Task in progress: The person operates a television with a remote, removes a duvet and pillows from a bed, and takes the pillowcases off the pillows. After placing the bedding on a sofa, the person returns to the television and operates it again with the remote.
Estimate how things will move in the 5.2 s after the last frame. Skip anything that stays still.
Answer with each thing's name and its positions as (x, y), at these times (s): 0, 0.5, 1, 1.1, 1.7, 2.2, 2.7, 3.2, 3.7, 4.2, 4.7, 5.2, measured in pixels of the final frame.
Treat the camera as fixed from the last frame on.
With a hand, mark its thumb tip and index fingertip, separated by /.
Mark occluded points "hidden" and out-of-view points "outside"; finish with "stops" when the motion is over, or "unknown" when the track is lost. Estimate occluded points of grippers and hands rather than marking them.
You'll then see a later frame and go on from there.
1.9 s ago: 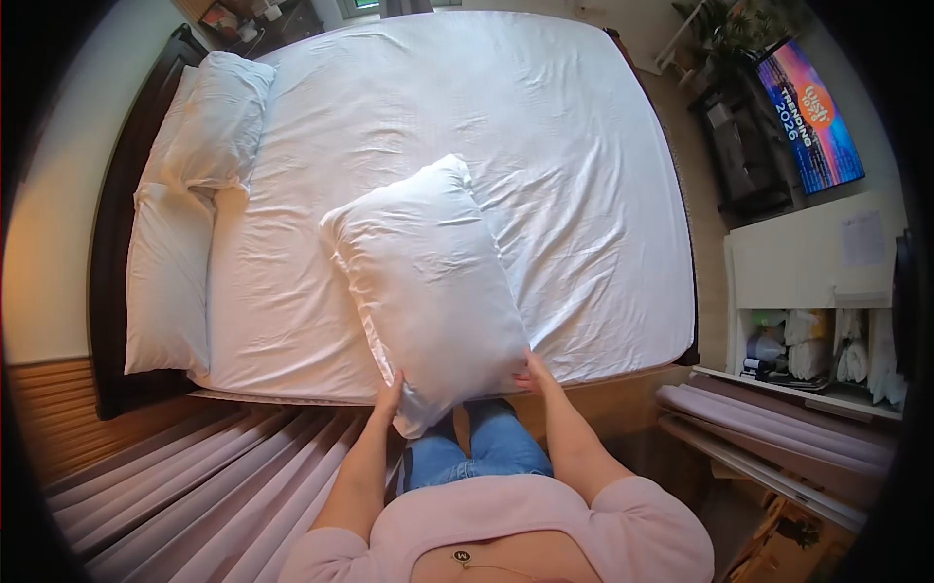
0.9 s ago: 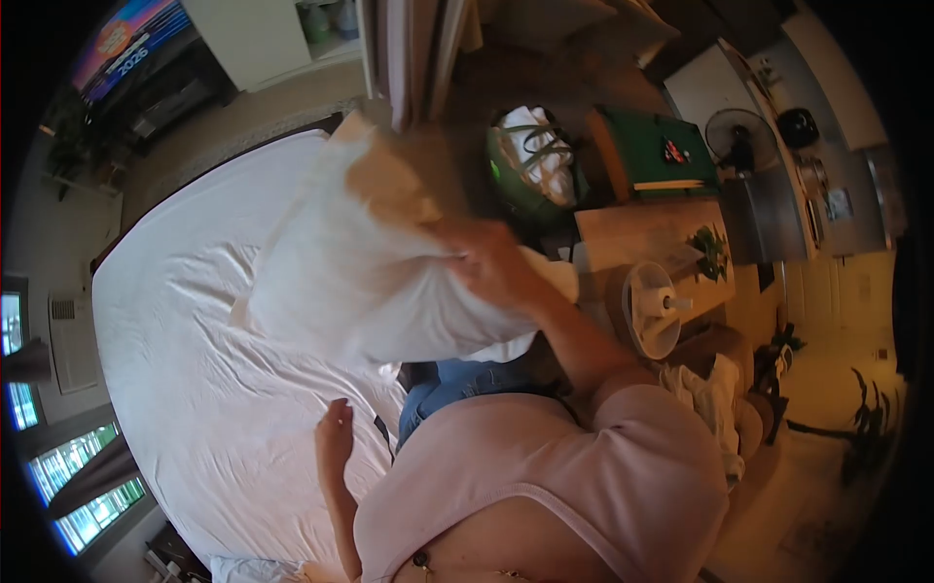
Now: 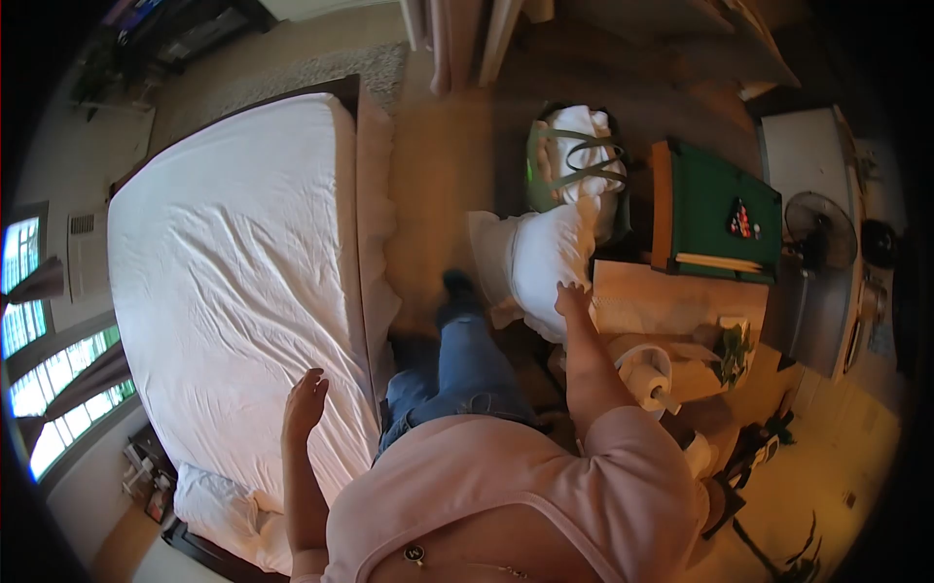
gray dotted pillow in white case: (273, 542) (273, 542) (273, 542) (273, 542) (273, 542) outside (304, 490) (299, 476) (279, 511) (260, 493) (257, 533) (246, 544)
left hand: (325, 383)/(321, 373) (335, 446)/(332, 440) (332, 494)/(332, 491) (327, 501)/(328, 499) (358, 577)/(362, 578) outside (305, 557)/(302, 550) (290, 509)/(294, 507) (277, 534)/(279, 528) outside (275, 547)/(269, 538) (256, 559)/(252, 551)
right hand: (561, 296)/(559, 281) (433, 287)/(436, 276) (308, 354)/(306, 345) (293, 372)/(293, 363) (277, 438)/(280, 431) (293, 467)/(292, 458) (263, 487)/(276, 476) (280, 475)/(284, 466) (249, 498)/(255, 493) (178, 445)/(191, 452) (202, 548)/(216, 538) (196, 521)/(195, 513)

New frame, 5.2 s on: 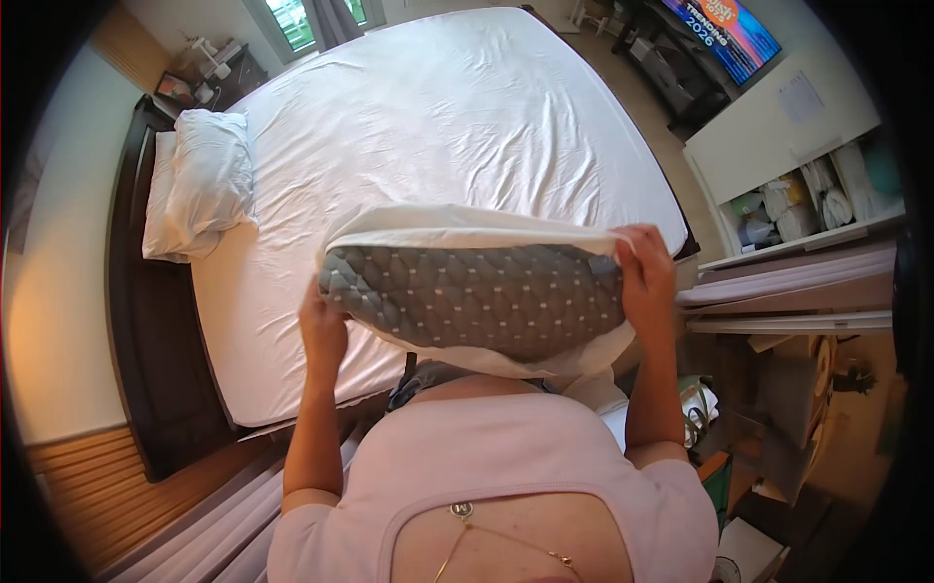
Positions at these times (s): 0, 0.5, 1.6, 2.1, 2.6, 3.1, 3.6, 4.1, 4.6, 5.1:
gray dotted pillow in white case: (474, 291) (457, 222) (686, 303) (687, 370) (677, 390) (675, 389) (679, 379) stops
left hand: (335, 286)/(343, 275) (305, 144)/(318, 147) (769, 243)/(767, 232) (765, 311)/(760, 313) (756, 356)/(758, 353) (607, 313)/(599, 307) (481, 340)/(473, 339) (396, 369)/(391, 371) (301, 382)/(305, 385) (178, 243)/(177, 249)
right hand: (624, 241)/(618, 237) (633, 204)/(631, 201) (736, 434)/(736, 422) (726, 432)/(723, 428) (683, 444)/(681, 444) (700, 438)/(698, 447) (660, 279)/(660, 277) (532, 272)/(533, 271) (398, 253)/(402, 249) (292, 256)/(310, 224)

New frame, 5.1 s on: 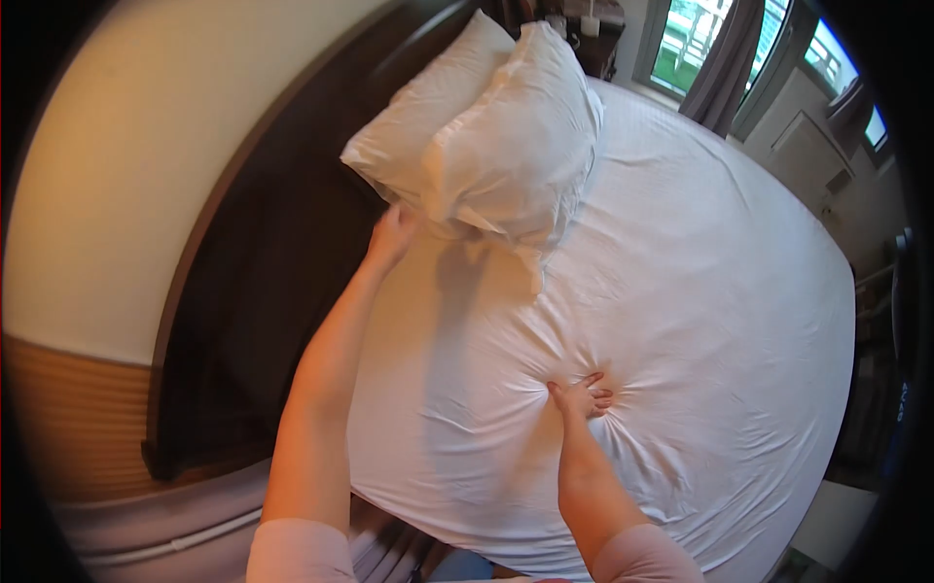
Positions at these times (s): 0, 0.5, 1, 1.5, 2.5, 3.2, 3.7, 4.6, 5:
white pillow with flanged case: (518, 146) (506, 161) (568, 177) (670, 541) hidden hidden hidden hidden hidden
gray dotted pillow in white case: (423, 114) (446, 85) (509, 122) outside outside hidden hidden hidden hidden
left hand: (424, 215)/(411, 215) (393, 143)/(384, 140) (513, 246)/(496, 252) outside unknown
right hand: (554, 387)/(607, 374) (554, 384)/(605, 375) (558, 387)/(609, 377) (654, 580)/(709, 551) unknown

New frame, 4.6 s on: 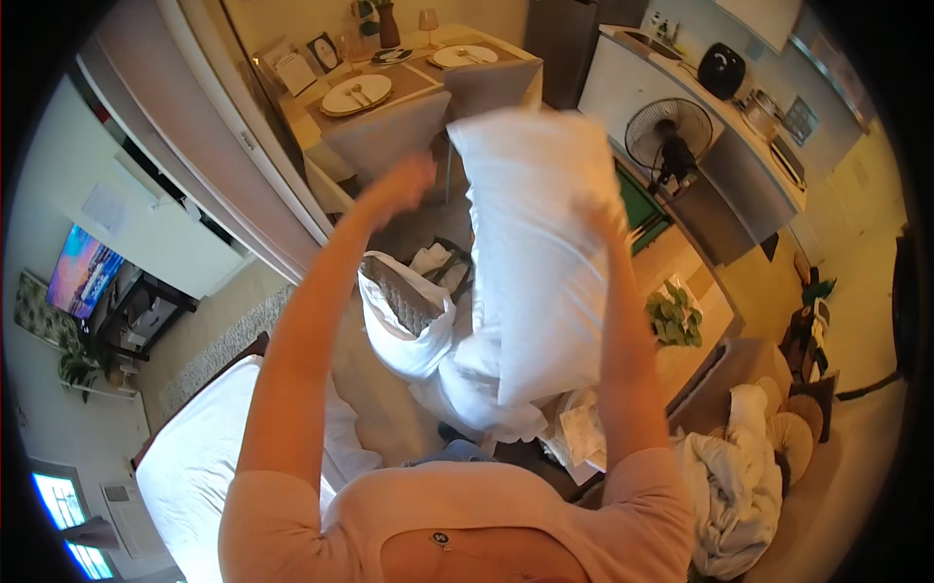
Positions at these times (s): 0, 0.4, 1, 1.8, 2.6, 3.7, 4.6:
gray dotted pillow in white case: (540, 248) (542, 248) (476, 249) hidden hidden hidden hidden
black TV remote with white ring: hidden hidden hidden hidden (82, 287) (103, 292) (79, 309)
left hand: (419, 168)/(422, 171) (307, 455)/(304, 450) (272, 470)/(274, 470) (234, 378)/(234, 380) (187, 385)/(193, 387) (100, 364)/(101, 368) (103, 368)/(104, 372)
right hand: (586, 201)/(601, 195) (554, 219)/(584, 203) (387, 219)/(401, 205) (210, 267)/(214, 261) (125, 299)/(130, 299) (115, 298)/(117, 288) (86, 305)/(88, 312)

